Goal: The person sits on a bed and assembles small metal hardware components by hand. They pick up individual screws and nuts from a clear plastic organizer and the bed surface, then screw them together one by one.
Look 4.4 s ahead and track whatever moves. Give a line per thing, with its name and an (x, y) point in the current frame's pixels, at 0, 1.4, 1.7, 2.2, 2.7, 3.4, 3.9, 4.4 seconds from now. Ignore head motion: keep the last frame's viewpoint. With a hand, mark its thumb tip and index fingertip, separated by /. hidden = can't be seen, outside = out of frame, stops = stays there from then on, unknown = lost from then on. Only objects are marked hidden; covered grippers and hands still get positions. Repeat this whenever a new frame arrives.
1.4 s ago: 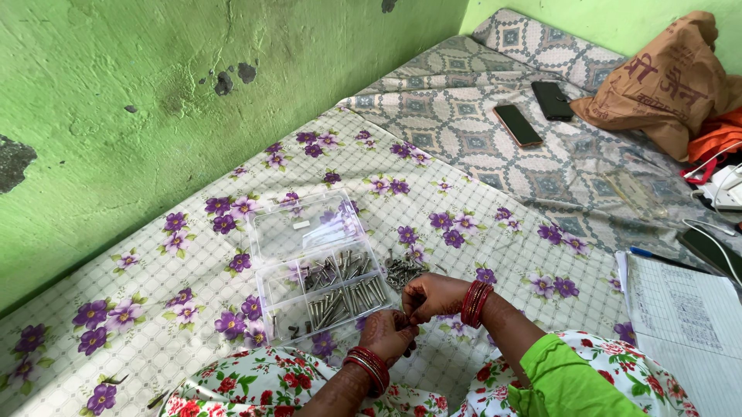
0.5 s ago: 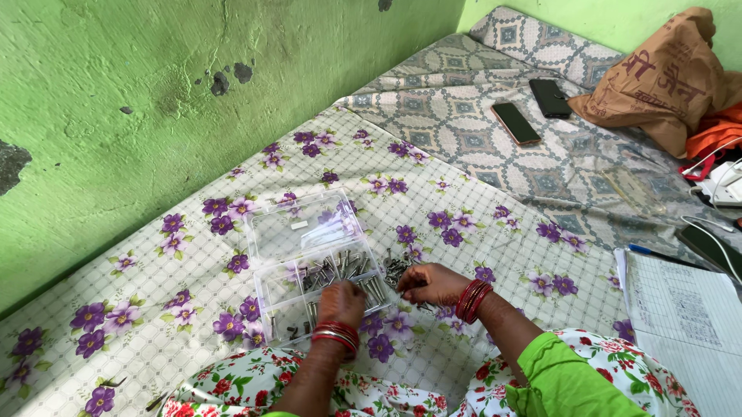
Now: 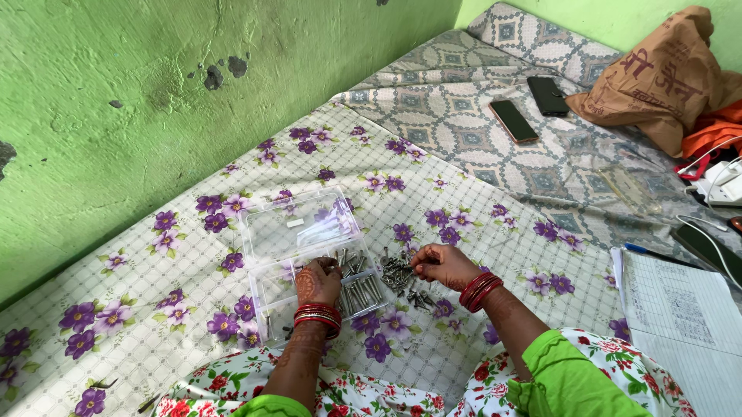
silver metal screw: (410, 268) hidden (410, 269) (402, 270) (401, 268) (390, 278) (391, 286) (393, 290)
left hand: (338, 270)/(333, 265) (371, 289)/(370, 283) (371, 288)/(370, 281) (383, 295)/(384, 287) (384, 292)/(385, 286) (387, 285)/(387, 278) (395, 291)/(390, 292) (396, 299)/(391, 294)
right hand: (417, 268)/(414, 265) (424, 288)/(421, 286) (417, 267)/(416, 265) (408, 272)/(405, 267) (409, 263)/(406, 265) (403, 269)/(396, 267) (401, 284)/(396, 278) (400, 287)/(395, 278)

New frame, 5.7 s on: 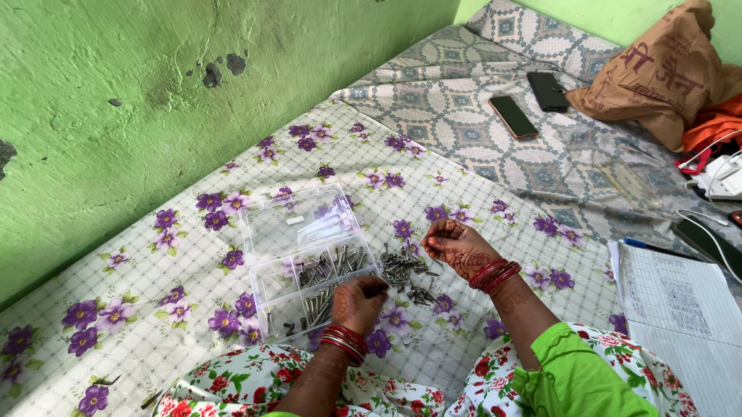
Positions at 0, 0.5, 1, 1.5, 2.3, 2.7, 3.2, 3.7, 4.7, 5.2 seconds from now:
left hand: (385, 294)/(386, 282) (276, 278)/(281, 272) (282, 275)/(284, 276) (288, 276)/(290, 272) (290, 278)/(290, 282) (294, 279)/(290, 282) (295, 277)/(289, 280) (293, 264)/(288, 263) (340, 265)/(340, 261) (361, 282)/(362, 276)
right hand: (434, 239)/(433, 233) (433, 241)/(431, 239) (435, 241)/(431, 238) (434, 241)/(431, 239) (431, 245)/(426, 243) (428, 247)/(425, 245) (426, 251)/(422, 248) (425, 252)/(421, 250) (428, 284)/(426, 283) (422, 281)/(425, 279)

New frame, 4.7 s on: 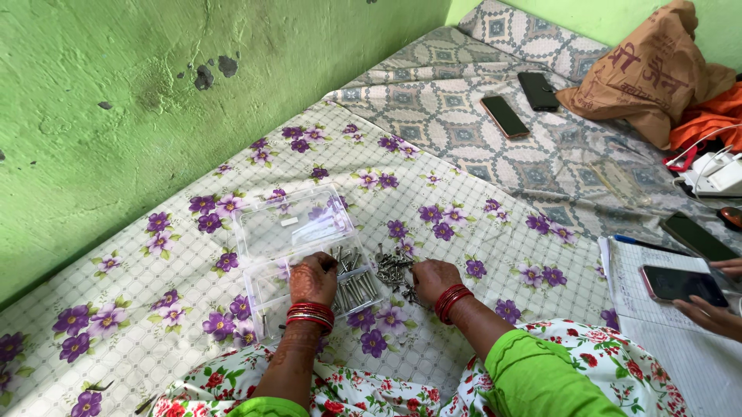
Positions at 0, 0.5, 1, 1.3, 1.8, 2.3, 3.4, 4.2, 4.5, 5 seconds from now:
silver metal screw: hidden hidden (405, 274) (397, 277) (384, 281) stops
left hand: (334, 266)/(334, 262) (355, 283)/(356, 277) (382, 297)/(381, 287) (384, 292)/(383, 283) (382, 283)/(384, 284) (384, 280)/(386, 280) (384, 286)/(381, 278) stops
right hand: (422, 283)/(420, 283) (415, 280)/(419, 279) (414, 278)/(414, 271) (399, 286)/(397, 278) (388, 282)/(389, 274) (383, 282)/(387, 273) (386, 283)/(386, 272) (386, 283)/(385, 274) stops

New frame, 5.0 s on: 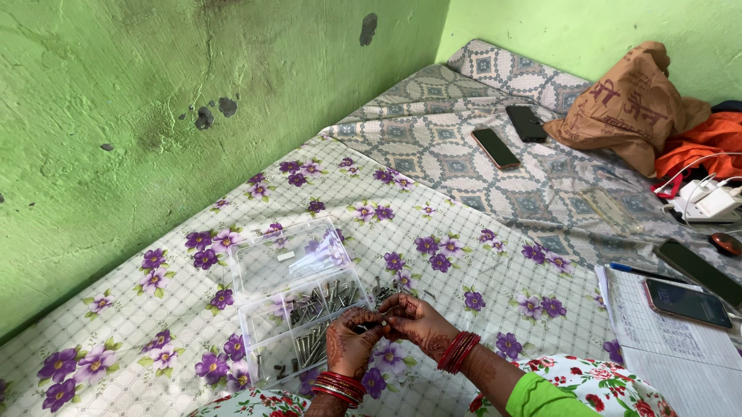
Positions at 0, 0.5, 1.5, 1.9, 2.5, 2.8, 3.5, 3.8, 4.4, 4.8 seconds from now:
silver metal screw: (384, 320) hidden hidden (413, 291) (416, 301) hidden hidden hidden (387, 325) (386, 324)
small dark screw: hidden hidden hidden hidden hidden hidden hidden (396, 320) (383, 327) (383, 327)
left hand: (386, 327)/(381, 321) (390, 335)/(390, 325) (353, 310)/(355, 302) (339, 312)/(338, 304) (338, 304)/(326, 288) (371, 317)/(368, 299) (382, 325)/(383, 313) (382, 324)/(381, 313) (392, 330)/(384, 325) (388, 331)/(385, 323)
right hand: (389, 319)/(382, 310) (388, 331)/(381, 315) (395, 314)/(387, 306) (423, 292)/(420, 289) (425, 313)/(426, 310) (432, 315)/(429, 315) (436, 322)/(439, 317) (401, 319)/(400, 316) (386, 332)/(390, 327) (387, 329)/(387, 325)

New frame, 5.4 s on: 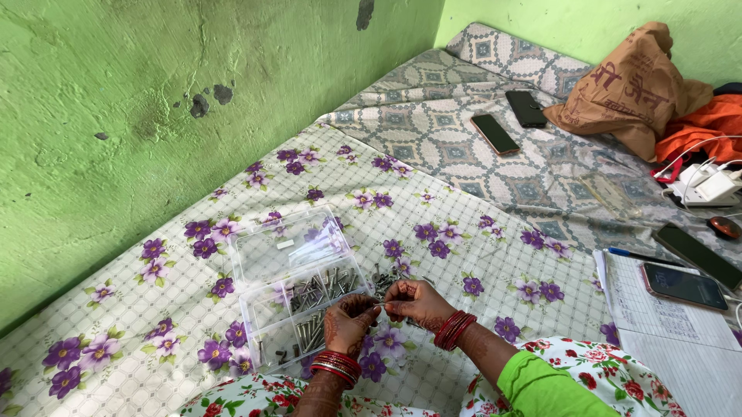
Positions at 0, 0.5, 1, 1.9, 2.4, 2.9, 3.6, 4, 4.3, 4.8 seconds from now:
left hand: (378, 309)/(375, 305) (378, 308)/(375, 304) (383, 310)/(379, 307) (306, 292)/(299, 287) (322, 293)/(317, 286) (326, 294)/(321, 285) (332, 296)/(330, 287) (349, 299)/(348, 290) (382, 317)/(378, 306) (385, 316)/(379, 310)
right hand: (386, 306)/(387, 305) (388, 305)/(388, 301) (382, 310)/(384, 314) (428, 276)/(426, 278) (417, 307)/(402, 301) (418, 316)/(411, 306) (417, 312)/(412, 312) (414, 312)/(413, 314) (390, 311)/(389, 307) (382, 314)/(383, 306)

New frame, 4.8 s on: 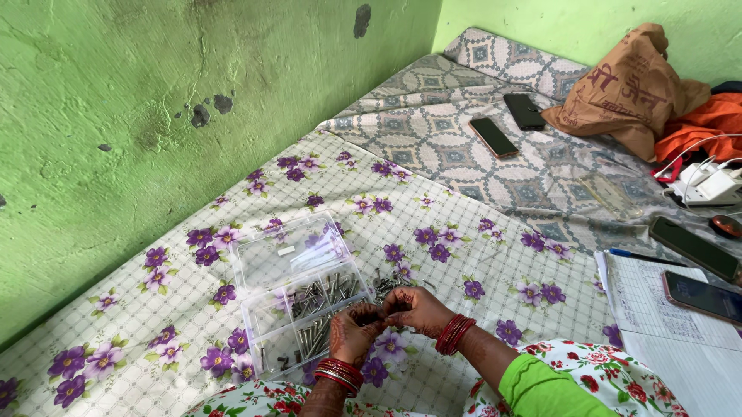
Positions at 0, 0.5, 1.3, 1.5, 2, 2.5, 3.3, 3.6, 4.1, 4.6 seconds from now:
silver metal screw: (383, 320) (382, 320) (378, 317) (380, 311) (378, 312) (379, 311) (382, 312) (380, 311) (399, 298) (416, 286)
left hand: (388, 322)/(382, 316) (385, 323)/(380, 319) (384, 319)/(379, 313) (380, 313)/(377, 312) (377, 313)/(374, 308) (377, 313)/(377, 306) (383, 315)/(379, 308) (382, 315)/(380, 308) (365, 307)/(363, 301) (311, 303)/(307, 297)
right hand: (385, 320)/(385, 312) (382, 322)/(384, 313) (381, 321)/(385, 310) (383, 313)/(389, 301) (381, 316)/(382, 307) (383, 313)/(384, 306) (383, 317)/(389, 310) (382, 316)/(390, 309) (388, 314)/(389, 307) (425, 286)/(424, 284)

